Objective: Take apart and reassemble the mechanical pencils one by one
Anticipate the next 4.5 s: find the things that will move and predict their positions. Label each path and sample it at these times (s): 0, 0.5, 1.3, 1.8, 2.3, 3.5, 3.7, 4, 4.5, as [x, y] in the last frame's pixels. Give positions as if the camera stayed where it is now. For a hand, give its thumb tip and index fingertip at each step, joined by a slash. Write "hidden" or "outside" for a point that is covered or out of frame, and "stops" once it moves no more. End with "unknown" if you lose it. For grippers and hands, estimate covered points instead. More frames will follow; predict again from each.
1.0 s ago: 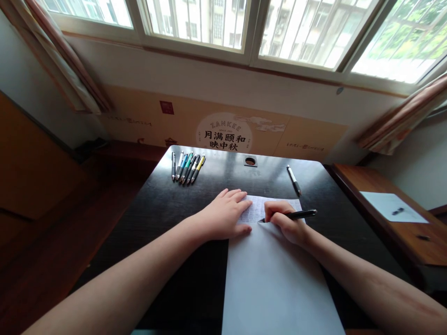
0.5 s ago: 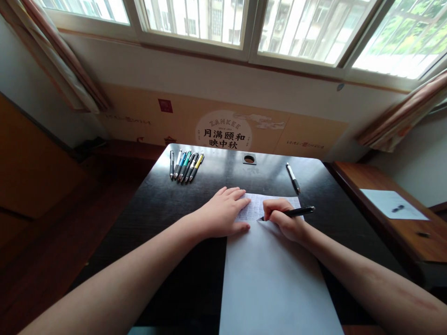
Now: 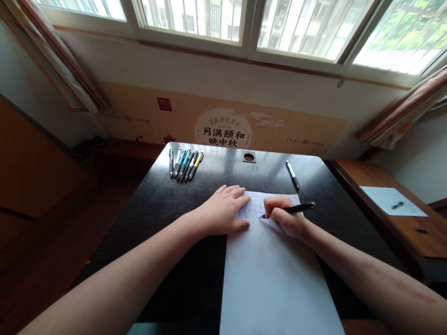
black mechanical pencil: [290, 209] [291, 209] [338, 172] [312, 165] [299, 168] stops
left hand: [248, 226]/[250, 200] [248, 226]/[250, 200] [242, 208]/[245, 190] [242, 215]/[250, 196] [241, 211]/[245, 194] stops
right hand: [272, 216]/[275, 221] [274, 217]/[277, 222] [339, 158]/[326, 177] [305, 169]/[303, 167] [297, 168]/[298, 166] [295, 175]/[291, 169] [295, 175]/[291, 169] [295, 175]/[291, 169] [295, 170]/[291, 168]

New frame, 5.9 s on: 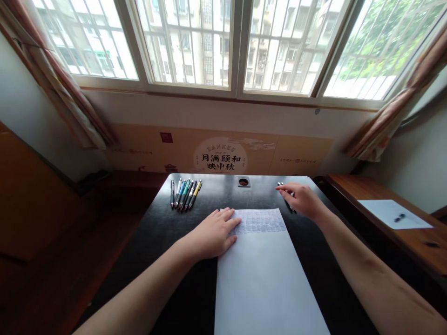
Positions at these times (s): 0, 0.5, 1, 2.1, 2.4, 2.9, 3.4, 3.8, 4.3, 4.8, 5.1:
dark blue mechanical pencil barrel: [172, 194] [171, 188] [167, 192] [233, 206] [240, 213] [244, 224] [243, 228] stops
left hand: [237, 239]/[242, 221] [173, 191]/[170, 192] [168, 197]/[171, 194] [237, 216]/[241, 208] [238, 214]/[237, 207] [241, 227]/[242, 226] [240, 230]/[239, 238] [240, 228]/[241, 230] [239, 227]/[241, 228] stops
right hand: [281, 191]/[275, 190] [264, 224]/[259, 230] [263, 230]/[254, 232] [251, 221]/[257, 232] [255, 212]/[260, 234] [252, 221]/[260, 238] [248, 231]/[251, 234] [251, 226]/[252, 233] [249, 231]/[245, 218] [248, 232]/[246, 215] [251, 225]/[252, 233]

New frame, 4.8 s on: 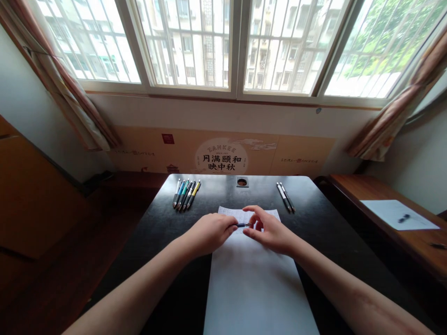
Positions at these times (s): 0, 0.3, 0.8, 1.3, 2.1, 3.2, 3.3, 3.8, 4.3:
dark blue mechanical pencil barrel: [240, 225] [238, 225] [228, 220] [220, 210] [230, 241] [223, 233] stops
thin black inner lead tube: hidden hidden [249, 217] [254, 211] [224, 254] stops
left hand: [235, 228]/[234, 231] [235, 227]/[234, 230] [225, 222]/[223, 227] [220, 217]/[221, 214] [221, 241]/[223, 248] [221, 244]/[228, 238] [221, 245]/[228, 238] [220, 239]/[230, 232] [220, 238]/[231, 233]
right hand: [244, 232]/[242, 215] [247, 225]/[249, 233] [258, 217]/[257, 220] [264, 212]/[264, 217] [255, 224]/[256, 228] [252, 228]/[250, 231] [251, 227]/[249, 229] [250, 223]/[246, 225] [253, 214]/[250, 214]

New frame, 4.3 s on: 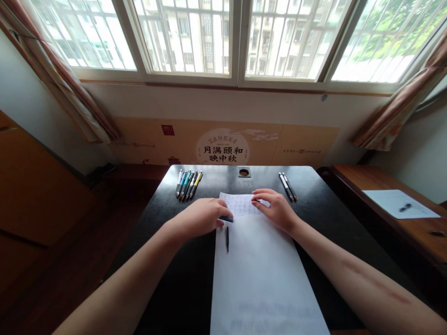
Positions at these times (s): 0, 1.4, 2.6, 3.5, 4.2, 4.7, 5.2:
dark blue mechanical pencil barrel: [226, 219] [237, 213] [235, 220] [239, 221] [234, 214] [239, 213] [261, 237]
left hand: [222, 226]/[234, 221] [239, 213]/[244, 213] [234, 222]/[240, 223] [239, 232]/[239, 225] [229, 218]/[234, 217] [229, 213]/[235, 216] [263, 242]/[268, 245]
right hand: [255, 202]/[252, 203] [245, 214]/[245, 219] [257, 204]/[252, 203] [257, 206]/[252, 205] [266, 208]/[257, 209] [274, 206]/[268, 205] [267, 198]/[265, 200]

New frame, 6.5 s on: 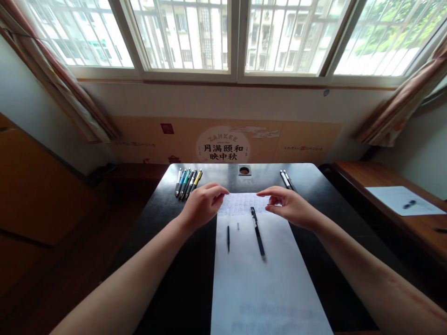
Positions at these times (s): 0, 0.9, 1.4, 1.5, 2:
right hand: [266, 208]/[257, 197] [272, 227]/[257, 224] [266, 200]/[262, 202] [266, 197]/[263, 199] [265, 192]/[262, 196]

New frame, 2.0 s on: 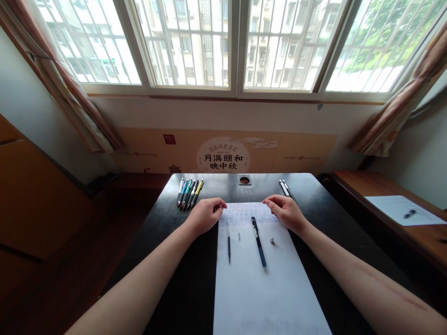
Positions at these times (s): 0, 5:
right hand: [266, 202]/[263, 205] outside

